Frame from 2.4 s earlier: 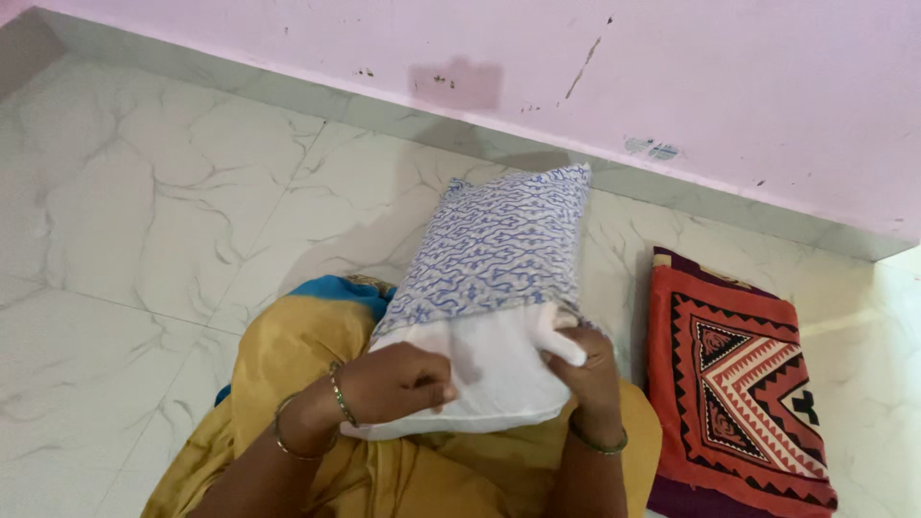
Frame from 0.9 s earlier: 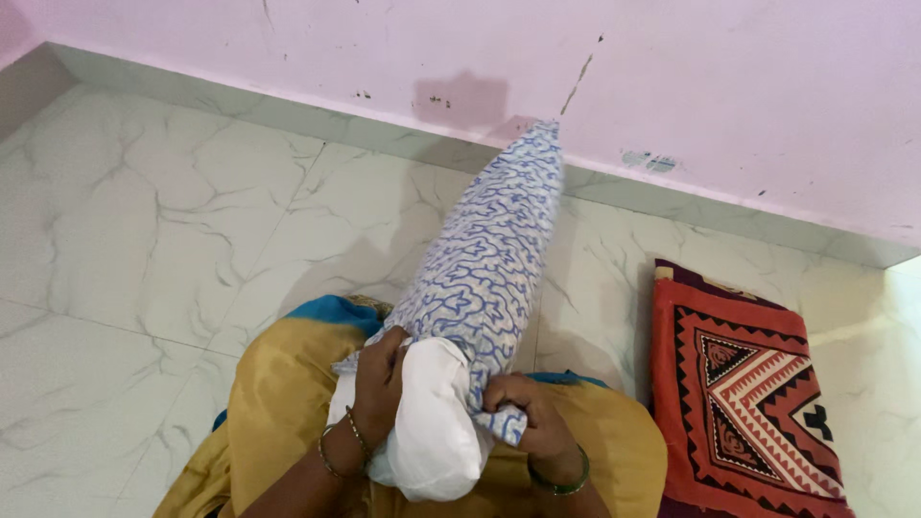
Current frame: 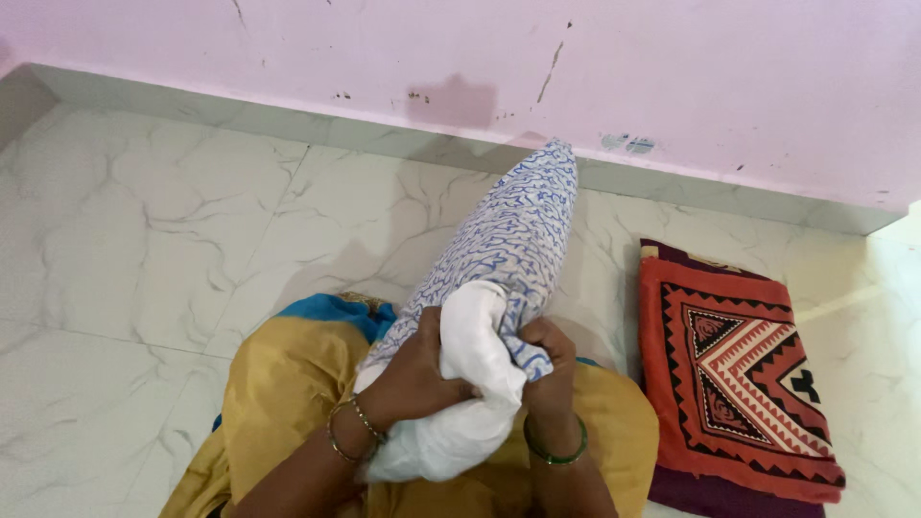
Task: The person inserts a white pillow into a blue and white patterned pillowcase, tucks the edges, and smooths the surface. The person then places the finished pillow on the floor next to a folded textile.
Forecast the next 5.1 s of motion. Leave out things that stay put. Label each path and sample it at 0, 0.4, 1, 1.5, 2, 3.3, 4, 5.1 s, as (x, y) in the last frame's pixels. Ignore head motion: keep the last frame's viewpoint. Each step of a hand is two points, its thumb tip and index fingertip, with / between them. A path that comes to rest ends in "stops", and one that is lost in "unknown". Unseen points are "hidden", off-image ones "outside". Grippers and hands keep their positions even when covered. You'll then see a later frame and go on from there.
blue and white patterned pillowcase: (497, 252) (470, 268) (416, 266) (422, 296) (446, 289) (450, 319) (530, 224) (467, 242)
white pillow: (463, 374) (424, 468) (402, 392) (411, 435) (480, 424) (443, 473) (460, 335) (431, 339)
left hand: (461, 377)/(463, 334) (431, 355)/(434, 327) (343, 318)/(350, 305) (387, 351)/(385, 336) (447, 426)/(444, 384) (406, 423)/(425, 375) (479, 358)/(462, 316) (449, 343)/(445, 342)
right hand: (507, 345)/(516, 351) (415, 410)/(411, 395) (432, 349)/(433, 329) (421, 394)/(420, 369) (523, 396)/(525, 374) (476, 475)/(478, 433) (469, 287)/(467, 275) (492, 327)/(485, 303)

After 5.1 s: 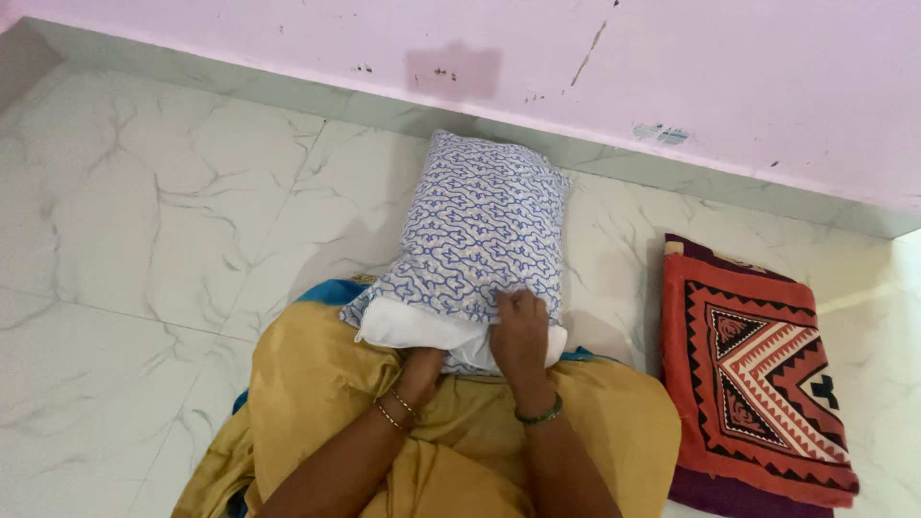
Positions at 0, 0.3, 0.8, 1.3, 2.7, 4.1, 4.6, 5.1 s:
blue and white patterned pillowcase: (479, 233) (479, 235) (491, 254) (507, 250) (530, 228) (480, 211) (507, 254) (518, 265)
white pillow: (439, 331) (445, 343) (414, 347) (475, 357) (467, 347) (430, 339) (408, 371) (492, 394)
left hand: (457, 336)/(452, 334) (489, 376)/(477, 370) (483, 359)/(487, 341) (462, 317)/(457, 315) (484, 356)/(463, 303) (452, 333)/(445, 287) (451, 350)/(465, 306) (445, 356)/(472, 317)
right hand: (502, 322)/(497, 297) (540, 319)/(533, 296) (527, 349)/(525, 329) (536, 338)/(534, 339) (492, 317)/(492, 297) (501, 347)/(497, 334) (450, 364)/(444, 368) (531, 379)/(526, 384)

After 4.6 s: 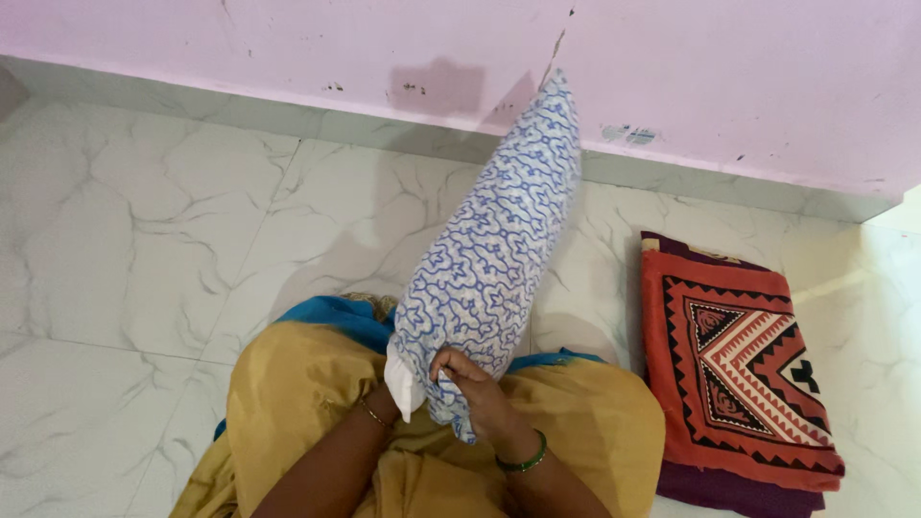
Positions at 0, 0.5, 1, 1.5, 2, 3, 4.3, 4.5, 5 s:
blue and white patterned pillowcase: (492, 259) (505, 267) (509, 252) (503, 253) (499, 251) (442, 247) (313, 206) (244, 234) (157, 313)
white pillow: (401, 381) (490, 393) (512, 359) (483, 368) (482, 366) (574, 298) (436, 185) (369, 180) (229, 174)
left hand: (444, 358)/(455, 313) (438, 364)/(461, 323) (470, 321)/(478, 313) (446, 279)/(411, 288) (454, 290)/(447, 296) (469, 363)/(464, 351) (327, 229)/(304, 210) (268, 271)/(227, 258) (282, 362)/(213, 360)
right hand: (443, 371)/(437, 376) (525, 381)/(520, 386) (580, 332)/(600, 319) (526, 319)/(573, 295) (525, 319)/(562, 292) (511, 301)/(536, 281) (404, 254)/(397, 220) (347, 246)/(324, 223) (278, 275)/(251, 255)

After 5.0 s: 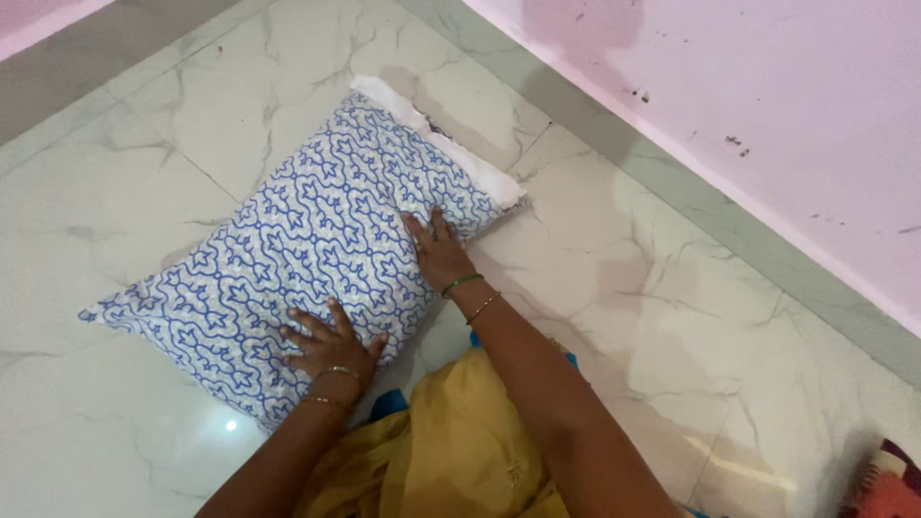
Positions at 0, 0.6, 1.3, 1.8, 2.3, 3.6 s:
blue and white patterned pillowcase: (309, 259) (262, 239) (290, 274) stops
white pillow: (439, 141) (366, 98) (370, 141) stops
folded red and purple textiles: (885, 486) (885, 486) outside outside outside (732, 406)
left hand: (386, 337)/(331, 299) (345, 261)/(275, 243) (701, 439)/(723, 390) outside outside (664, 445)/(653, 392)
right hand: (423, 247)/(409, 214) (471, 300)/(473, 272) outside outside outside (691, 412)/(725, 392)

